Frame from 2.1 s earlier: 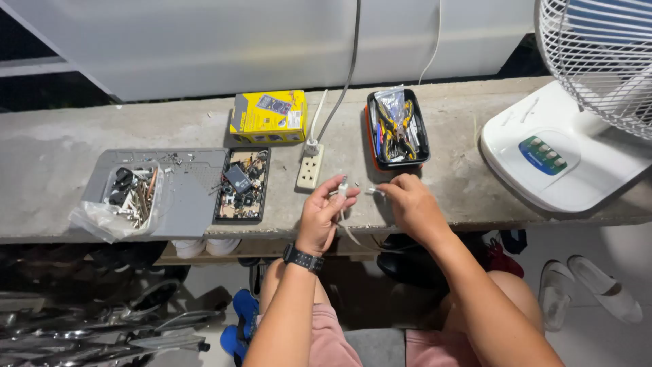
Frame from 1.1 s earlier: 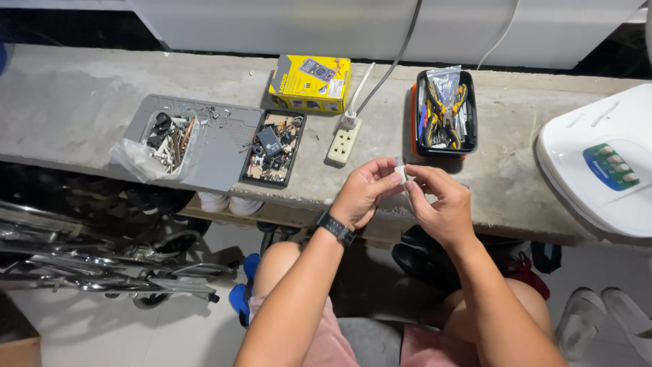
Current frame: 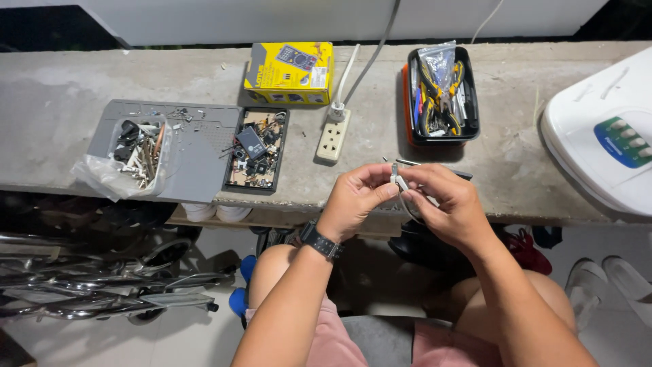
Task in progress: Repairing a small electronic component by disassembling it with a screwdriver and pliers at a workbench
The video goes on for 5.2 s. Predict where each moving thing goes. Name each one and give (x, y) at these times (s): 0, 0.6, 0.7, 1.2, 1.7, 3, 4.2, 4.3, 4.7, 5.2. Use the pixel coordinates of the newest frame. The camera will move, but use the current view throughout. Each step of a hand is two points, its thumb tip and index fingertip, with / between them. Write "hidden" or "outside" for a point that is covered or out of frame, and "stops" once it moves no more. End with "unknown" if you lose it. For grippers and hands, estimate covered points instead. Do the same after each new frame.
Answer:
white cord with metal plug prongs: (404, 202) (409, 199) (408, 200) (396, 197) (396, 196) (389, 180) (389, 179) (389, 177) (400, 168) (398, 169)
white plug casing half: (402, 183) (405, 168) (403, 168) (388, 169) (407, 162) hidden (414, 188) (414, 188) hidden hidden
white plug casing half: (394, 180) (398, 180) (398, 181) (387, 184) (385, 178) (378, 172) (377, 178) (377, 179) (371, 167) (370, 181)
left hand: (401, 187)/(397, 166) (398, 180)/(400, 162) (396, 181)/(398, 164) (389, 176)/(391, 163) (388, 176)/(389, 163) (369, 166)/(368, 156) (371, 171)/(368, 161) (375, 173)/(369, 162) (373, 172)/(372, 159) (380, 177)/(378, 161)
right hand: (405, 189)/(398, 174) (414, 169)/(412, 161) (411, 168)/(409, 160) (396, 170)/(394, 163) (419, 160)/(415, 150) (392, 184)/(392, 180) (391, 182)/(392, 174) (393, 181)/(395, 173) (406, 174)/(407, 166) (405, 174)/(405, 167)

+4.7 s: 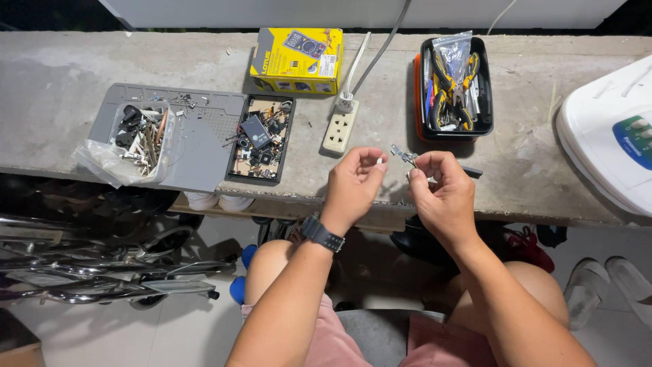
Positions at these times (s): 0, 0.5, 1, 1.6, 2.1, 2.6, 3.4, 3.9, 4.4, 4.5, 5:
white cord with metal plug prongs: (410, 163) (407, 164) (394, 175) (392, 174) (391, 176) (395, 177) (398, 176) (414, 195) (409, 179) (410, 181) (400, 197)
white plug casing half: (379, 161) (378, 175) hidden hidden hidden hidden (380, 175) (380, 175) hidden hidden hidden
left hand: (381, 166)/(380, 153) (389, 172)/(387, 155) (388, 170)/(395, 163) (383, 168)/(381, 162) (386, 168)/(385, 162) (390, 163)/(390, 158) (366, 156)/(367, 162) (382, 162)/(379, 164) (410, 187)/(409, 184) stops
right hand: (415, 170)/(417, 161) (415, 170)/(415, 163) (402, 174)/(397, 174) (406, 175)/(400, 174) (400, 176)/(395, 175) (403, 176)/(401, 175) (403, 182)/(403, 179) (413, 177)/(415, 176) (412, 178)/(417, 172) (411, 178)/(416, 172) (425, 178)/(423, 178)

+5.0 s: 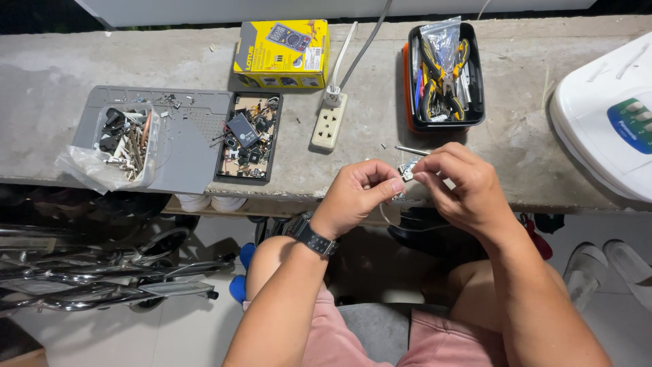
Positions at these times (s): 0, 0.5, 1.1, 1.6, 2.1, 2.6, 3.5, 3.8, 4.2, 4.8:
white cord with metal plug prongs: (392, 192) (392, 189) (391, 199) (394, 197) (389, 197) (388, 201) (393, 188) (402, 173) stops
left hand: (402, 183)/(401, 181) (400, 182)/(394, 186) (406, 182)/(404, 186) (408, 183)/(408, 182) (401, 178)/(401, 179) (404, 181)/(402, 182) (402, 178)/(401, 176) (403, 173)/(402, 170) (389, 159)/(391, 160) (401, 167)/(403, 163)
right hand: (416, 171)/(415, 171) (478, 145)/(471, 165) (424, 173)/(423, 176) (428, 168)/(426, 177) (453, 149)/(445, 157) (420, 173)/(422, 183) (440, 163)/(441, 144) (428, 165)/(423, 164) (418, 170)/(413, 172) (411, 175)/(406, 177)

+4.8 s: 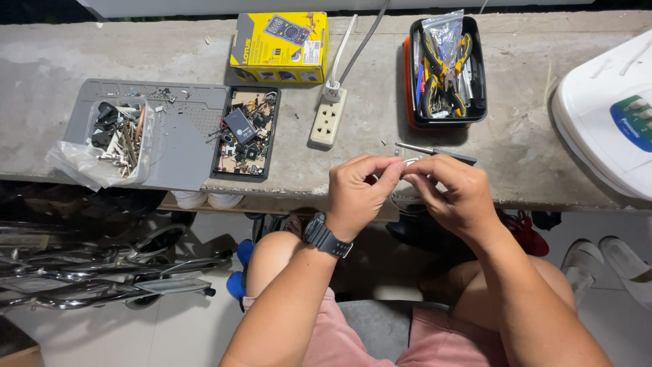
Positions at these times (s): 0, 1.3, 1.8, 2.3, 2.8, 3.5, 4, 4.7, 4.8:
left hand: (400, 163)/(402, 159) (394, 164)/(395, 159) (394, 162)/(396, 159) (402, 166)/(403, 160) (402, 169)/(404, 160) (404, 164)/(404, 159) (426, 178)/(419, 163) (429, 168)/(426, 165) (427, 167)/(426, 165)
right hand: (410, 171)/(405, 174) (403, 168)/(405, 170) (403, 169)/(402, 172) (381, 186)/(385, 187) (425, 161)/(419, 152) (416, 163)/(419, 146) (423, 160)/(432, 151) (434, 155)/(439, 149) (435, 155)/(440, 149)

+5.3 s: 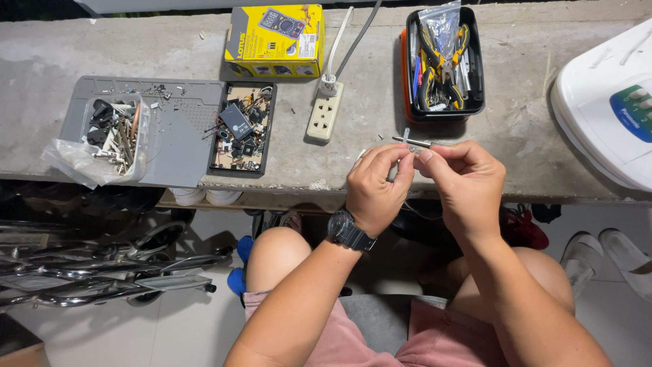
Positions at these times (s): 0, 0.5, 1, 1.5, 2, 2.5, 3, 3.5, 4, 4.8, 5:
white cord with metal plug prongs: (404, 161) (406, 162) (408, 159) (415, 156) (403, 177) (395, 182) (405, 189) (405, 189) (391, 187) (390, 167) (389, 166)
left hand: (407, 154)/(408, 153) (406, 156)/(406, 155) (405, 154)/(404, 153) (404, 150)/(404, 149) (396, 148)/(400, 153) (398, 151)/(403, 154) (407, 163)/(410, 164) (406, 165)/(406, 170) (399, 160)/(402, 165) (399, 159)/(402, 154) (395, 160)/(403, 157)
right hand: (422, 150)/(432, 147) (423, 154)/(430, 149) (428, 152)/(435, 151) (425, 151)/(434, 154) (423, 155)/(423, 154) (415, 157)/(416, 164) (420, 153)/(408, 158) (414, 155)/(406, 168) (408, 156)/(400, 160) (409, 157)/(413, 157) (406, 155)/(408, 162)

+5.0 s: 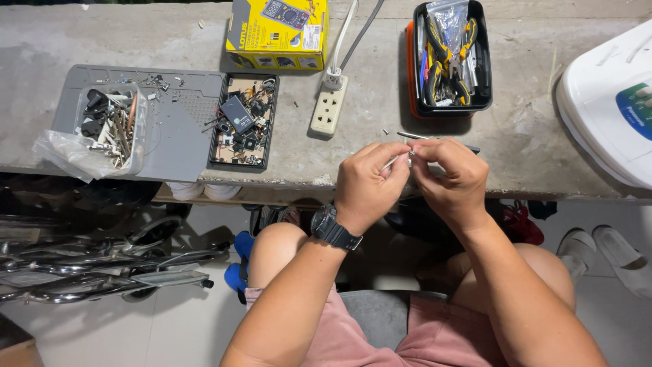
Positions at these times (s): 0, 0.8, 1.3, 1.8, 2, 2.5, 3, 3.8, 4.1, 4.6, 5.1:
white cord with metal plug prongs: (395, 161) (386, 164) (379, 178) (392, 160) (394, 159) (399, 160) (410, 160) (383, 188) (361, 161) stops
black-handled screwdriver: (433, 140) (433, 140) (433, 140) (433, 140) (433, 140) (433, 140) (433, 140) (433, 140) (462, 139) (454, 150) (479, 142)
left hand: (403, 156)/(410, 152) (396, 159)/(404, 162) (391, 160)/(393, 165) (409, 157)/(407, 144) (411, 154)/(408, 150) (409, 158)/(414, 151) (411, 163)/(417, 162) (404, 150)/(408, 159) (365, 129)/(373, 141) stops
right hand: (413, 151)/(415, 157) (414, 148)/(409, 161) (405, 151)/(401, 162) (424, 154)/(421, 145) (422, 154)/(419, 147) (423, 162)/(416, 157) (425, 156)/(419, 156) (447, 132)/(442, 122) (441, 149)/(442, 133) (420, 155)/(415, 146) (430, 147)/(425, 140)

